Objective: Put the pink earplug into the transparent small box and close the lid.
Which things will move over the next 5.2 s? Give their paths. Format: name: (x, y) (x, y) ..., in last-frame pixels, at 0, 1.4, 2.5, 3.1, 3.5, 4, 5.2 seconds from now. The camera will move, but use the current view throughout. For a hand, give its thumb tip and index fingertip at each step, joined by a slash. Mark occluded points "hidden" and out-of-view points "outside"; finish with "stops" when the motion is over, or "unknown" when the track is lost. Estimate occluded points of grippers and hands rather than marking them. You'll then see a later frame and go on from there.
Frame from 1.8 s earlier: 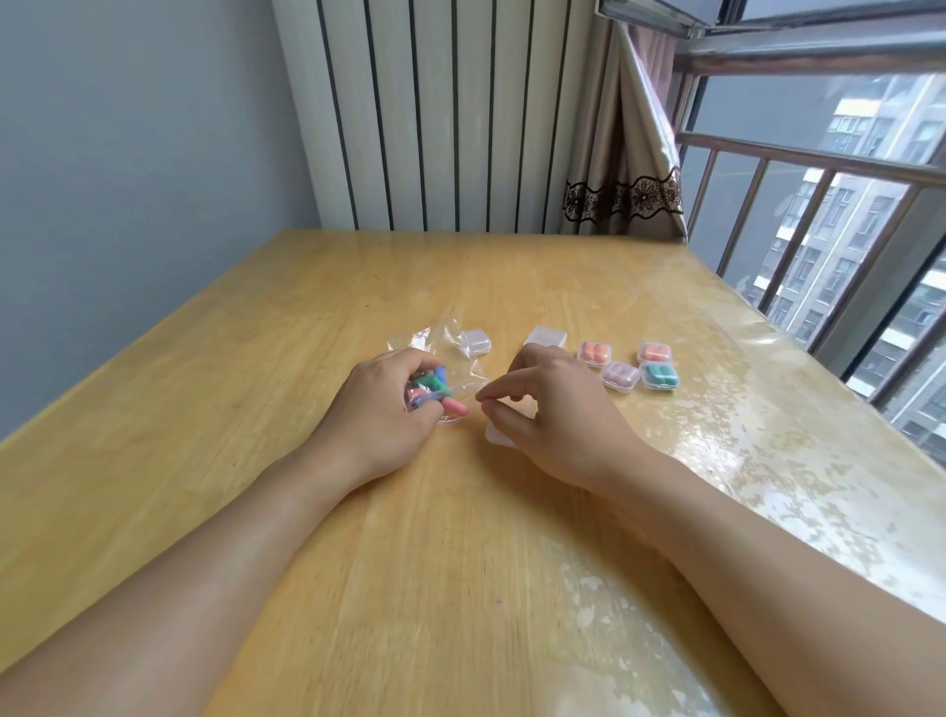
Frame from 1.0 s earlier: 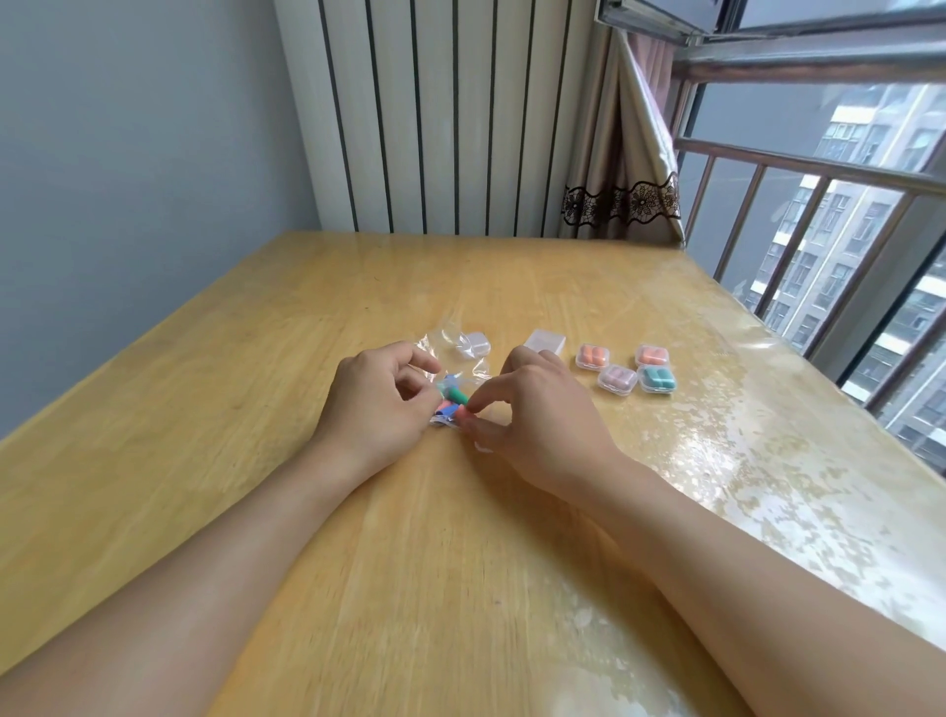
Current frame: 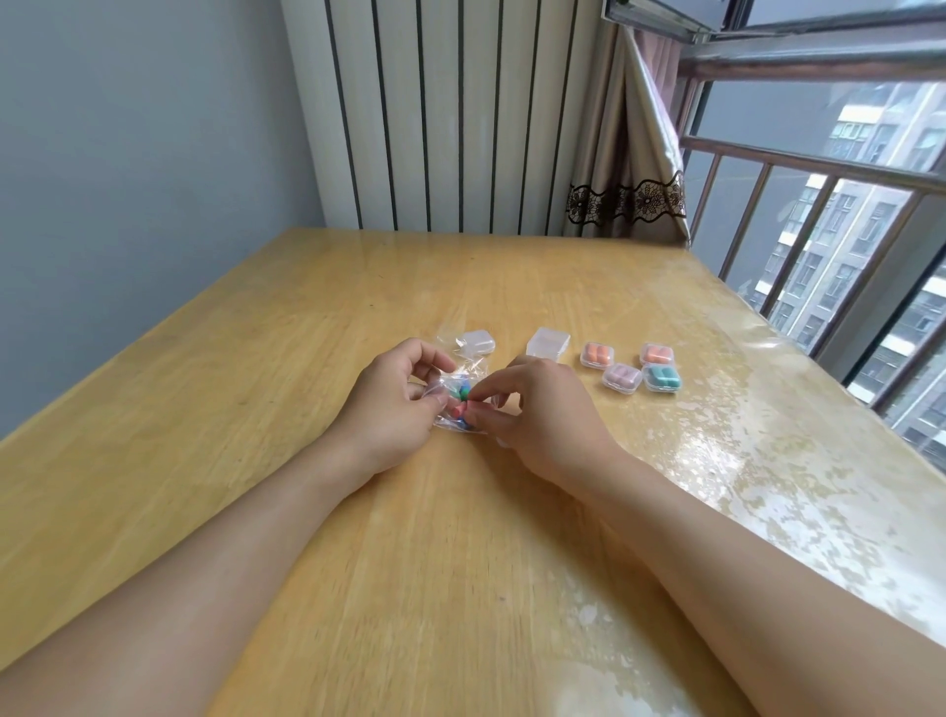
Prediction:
clear plastic bag of earplugs: (457, 387) (465, 375) (442, 385) (429, 370) stops
pink earplugs: (458, 409) (511, 367) (508, 408) (526, 395) (528, 438) stops
small transparent box: (496, 438) (496, 438) (496, 438) (526, 418) (534, 427) (536, 423) (532, 431)
green earplugs: (463, 390) (479, 391) (444, 401) stops
left hand: (441, 394)/(454, 371) (472, 407)/(490, 375) (476, 418)/(483, 394) (519, 433)/(506, 404) (535, 457)/(527, 414) (532, 443)/(527, 428) (539, 447)/(515, 432)
right hand: (463, 407)/(466, 402) (507, 355)/(510, 380) (508, 400)/(510, 422) (524, 382)/(530, 406) (526, 430)/(541, 450) (513, 431)/(524, 446) (517, 411)/(535, 425)

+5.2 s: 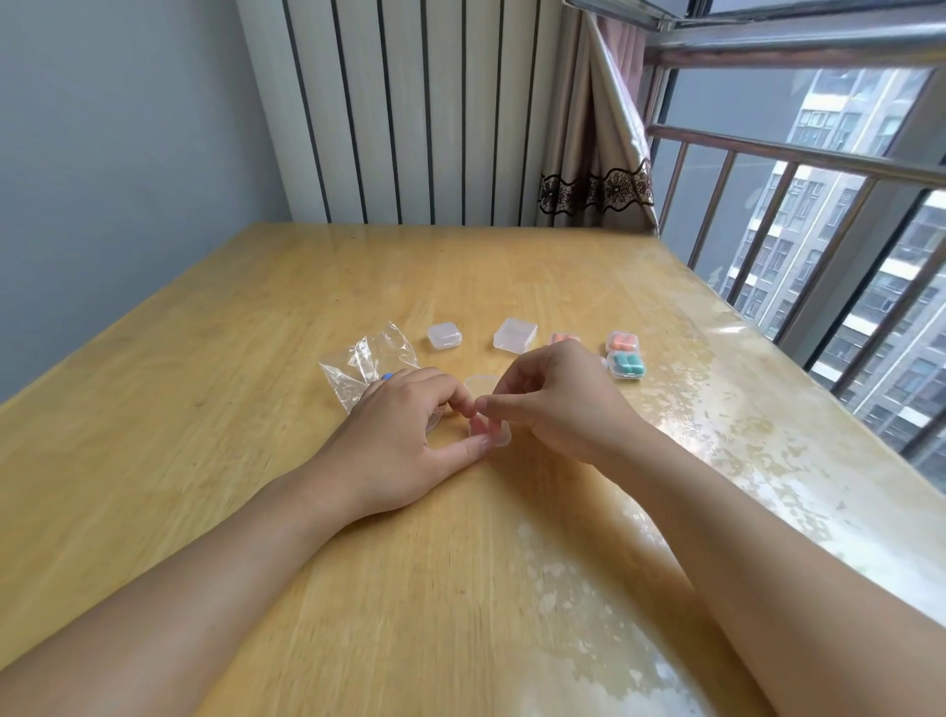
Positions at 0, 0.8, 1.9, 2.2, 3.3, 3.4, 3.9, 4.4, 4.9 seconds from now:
pink earplugs: (485, 426) (482, 426) (488, 429) (485, 426) (470, 366) (469, 368) (472, 378) (573, 374) (578, 369)
small transparent box: (488, 423) (483, 416) (489, 419) (485, 414) (470, 364) (469, 366) (473, 375) (574, 374) (581, 370)
left hand: (501, 438)/(479, 424) (498, 445)/(474, 423) (497, 450)/(473, 423) (492, 450)/(462, 382) (474, 390)/(463, 353) (473, 381)/(465, 356) (475, 382)/(470, 367) (464, 415)/(457, 365) (434, 405)/(452, 368)
right hand: (480, 403)/(499, 417) (472, 430)/(477, 420) (503, 407)/(497, 378) (501, 405)/(499, 396) (475, 385)/(471, 357) (473, 384)/(469, 360) (473, 381)/(473, 378) (574, 375)/(575, 366) (578, 366)/(579, 364)

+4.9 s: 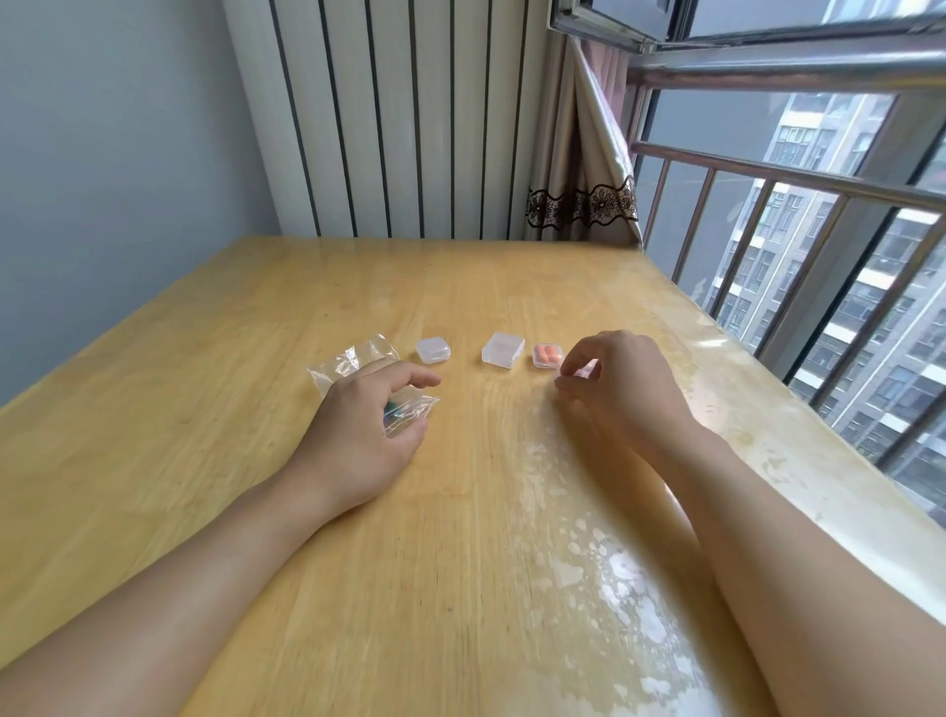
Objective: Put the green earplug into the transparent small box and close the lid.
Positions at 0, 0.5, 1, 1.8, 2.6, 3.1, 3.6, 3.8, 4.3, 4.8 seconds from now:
clear plastic bag of earplugs: (378, 384) (378, 384) (378, 384) (378, 384) (378, 384) (378, 384) (398, 408) (397, 409) (399, 405) (407, 394)
small transparent box: (433, 350) (433, 350) (431, 352) (455, 384) (447, 406) (450, 403) (518, 418) (516, 419) (541, 398) (541, 398)
green earplugs: (390, 408) (390, 408) (390, 408) (390, 408) hidden hidden (390, 409) (389, 409) (402, 409) (420, 409)
left hand: (422, 420)/(440, 383) (417, 401)/(418, 371) (407, 401)/(405, 369) (469, 419)/(450, 379) (454, 430)/(453, 395) (441, 408)/(445, 388) (431, 437)/(430, 360) (422, 439)/(424, 369) (429, 434)/(435, 380) (406, 406)/(432, 380)
right hand: (564, 380)/(566, 378) (437, 400)/(436, 353) (421, 352)/(436, 330) (450, 385)/(437, 387) (450, 412)/(436, 420) (483, 393)/(459, 377) (526, 396)/(511, 376) (516, 404)/(507, 381) (456, 434)/(443, 419) (420, 412)/(426, 409)

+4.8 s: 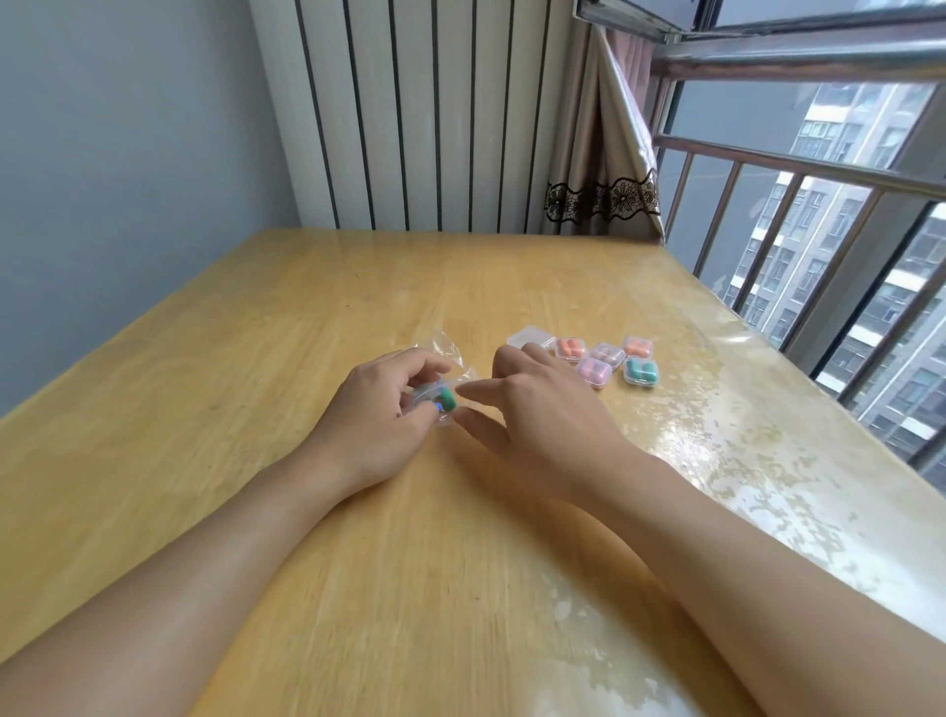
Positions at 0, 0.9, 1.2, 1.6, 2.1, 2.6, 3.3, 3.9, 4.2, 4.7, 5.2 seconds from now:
clear plastic bag of earplugs: (438, 383) (444, 392) (448, 395) (445, 402) (445, 401) (447, 400) (444, 399) (449, 404) (451, 404) (445, 385) (449, 390)
green earplugs: (446, 399) (447, 398) (448, 400) (445, 408) (447, 408) (449, 412) (453, 411) (472, 395) (479, 392) (479, 377) (524, 362)
left hand: (430, 397)/(457, 371) (430, 394)/(444, 372) (424, 383)/(442, 375) (433, 402)/(444, 377) (439, 397)/(445, 373) (437, 395)/(449, 356) (431, 400)/(454, 368) (440, 384)/(456, 410) (443, 389)/(468, 375) (422, 378)/(435, 354) (455, 393)/(432, 398)
right hand: (446, 402)/(450, 400) (448, 419)/(442, 358) (445, 414)/(453, 394) (451, 407)/(458, 399) (439, 413)/(438, 400) (445, 419)/(437, 402) (440, 420)/(438, 393) (467, 397)/(465, 399) (475, 401)/(488, 412) (477, 390)/(466, 385) (529, 375)/(515, 373)

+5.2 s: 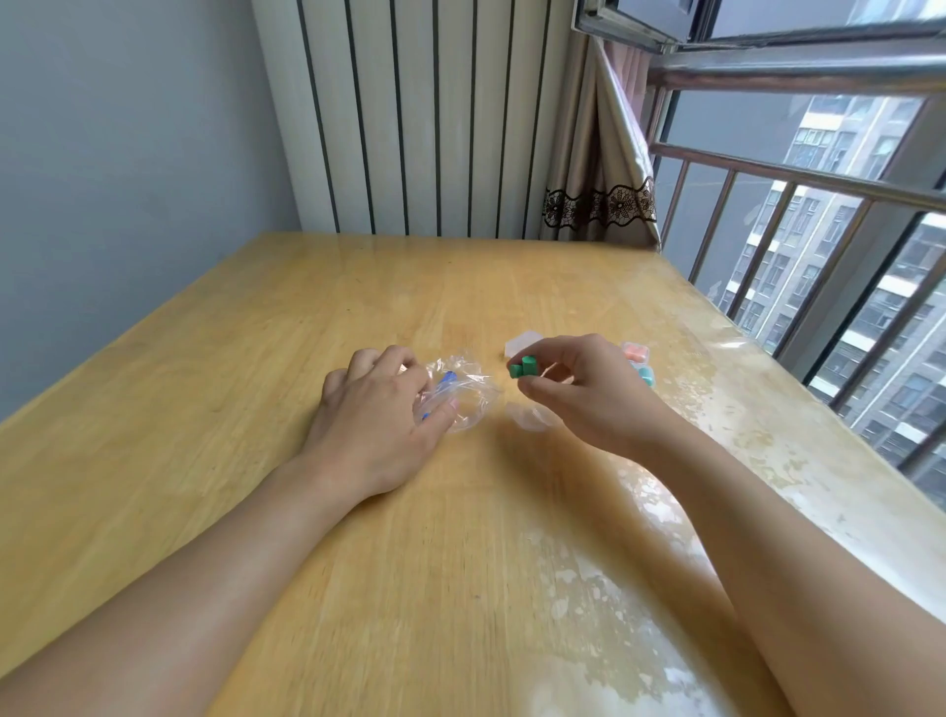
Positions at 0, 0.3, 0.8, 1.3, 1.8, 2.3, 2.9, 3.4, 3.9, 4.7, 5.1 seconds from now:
small transparent box: (534, 417) (534, 417) (533, 413) (495, 432) (481, 419) (482, 429) stops
green earplugs: (523, 367) (543, 360) (544, 382) (482, 387) (508, 349) (490, 403) (502, 431) (504, 435) (509, 423) (496, 425) (491, 425)
left hand: (455, 396)/(432, 401) (483, 406)/(454, 368) (498, 432)/(503, 394) (487, 418)/(491, 413) (467, 403)/(458, 423) (471, 408)/(460, 421) (481, 464)/(479, 400) (501, 468)/(500, 437) (501, 465)/(491, 432) (497, 463)/(488, 432) (497, 462)/(479, 421)
right hand: (528, 379)/(513, 377) (554, 372)/(537, 372) (551, 396)/(528, 377) (491, 398)/(464, 379) (510, 364)/(496, 362) (488, 413)/(483, 412) (493, 435)/(505, 447) (490, 434)/(516, 458) (510, 416)/(505, 425) (476, 445)/(490, 434) (486, 445)/(489, 415)

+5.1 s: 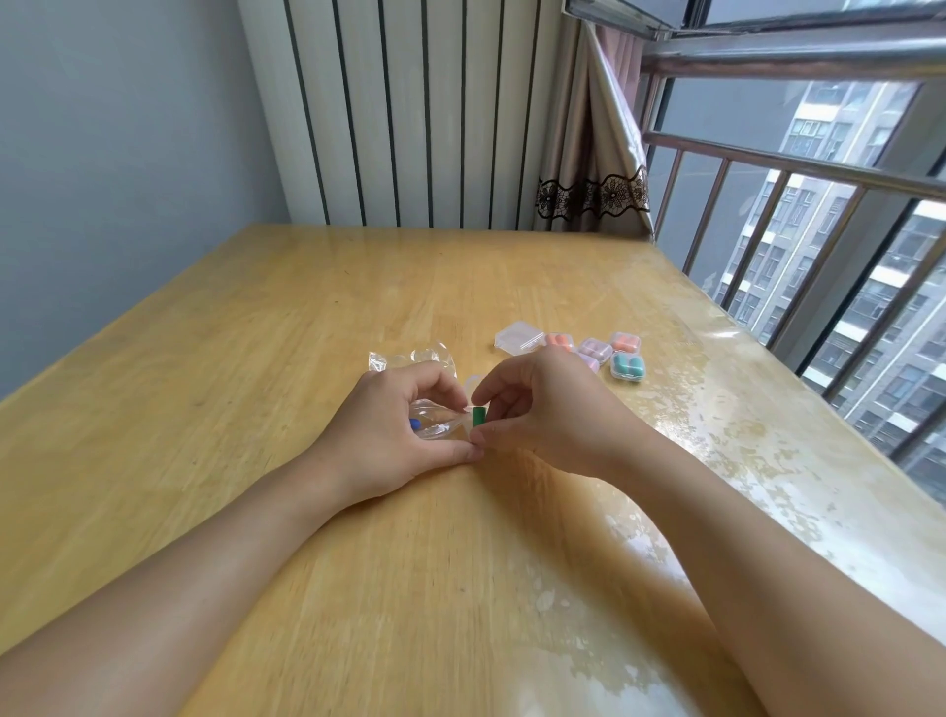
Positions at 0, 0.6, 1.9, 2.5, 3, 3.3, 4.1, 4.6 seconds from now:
small transparent box: (476, 420) (480, 421) (481, 419) (488, 421) (492, 422) stops
green earplugs: (479, 417) (484, 430) (477, 425) (484, 430) (493, 428) stops
left hand: (484, 454)/(466, 413) (485, 451)/(471, 420) (468, 421)/(481, 409) (486, 449)/(463, 406) (487, 446)/(481, 426) (487, 446)/(484, 427) (487, 444)/(482, 419) (486, 444)/(498, 413)
right hand: (474, 437)/(477, 406) (487, 431)/(482, 422) (481, 430)/(490, 413) (497, 419)/(495, 406) (498, 414)/(488, 408) (497, 410)/(480, 406) (493, 408)/(483, 404) (505, 410)/(486, 400)

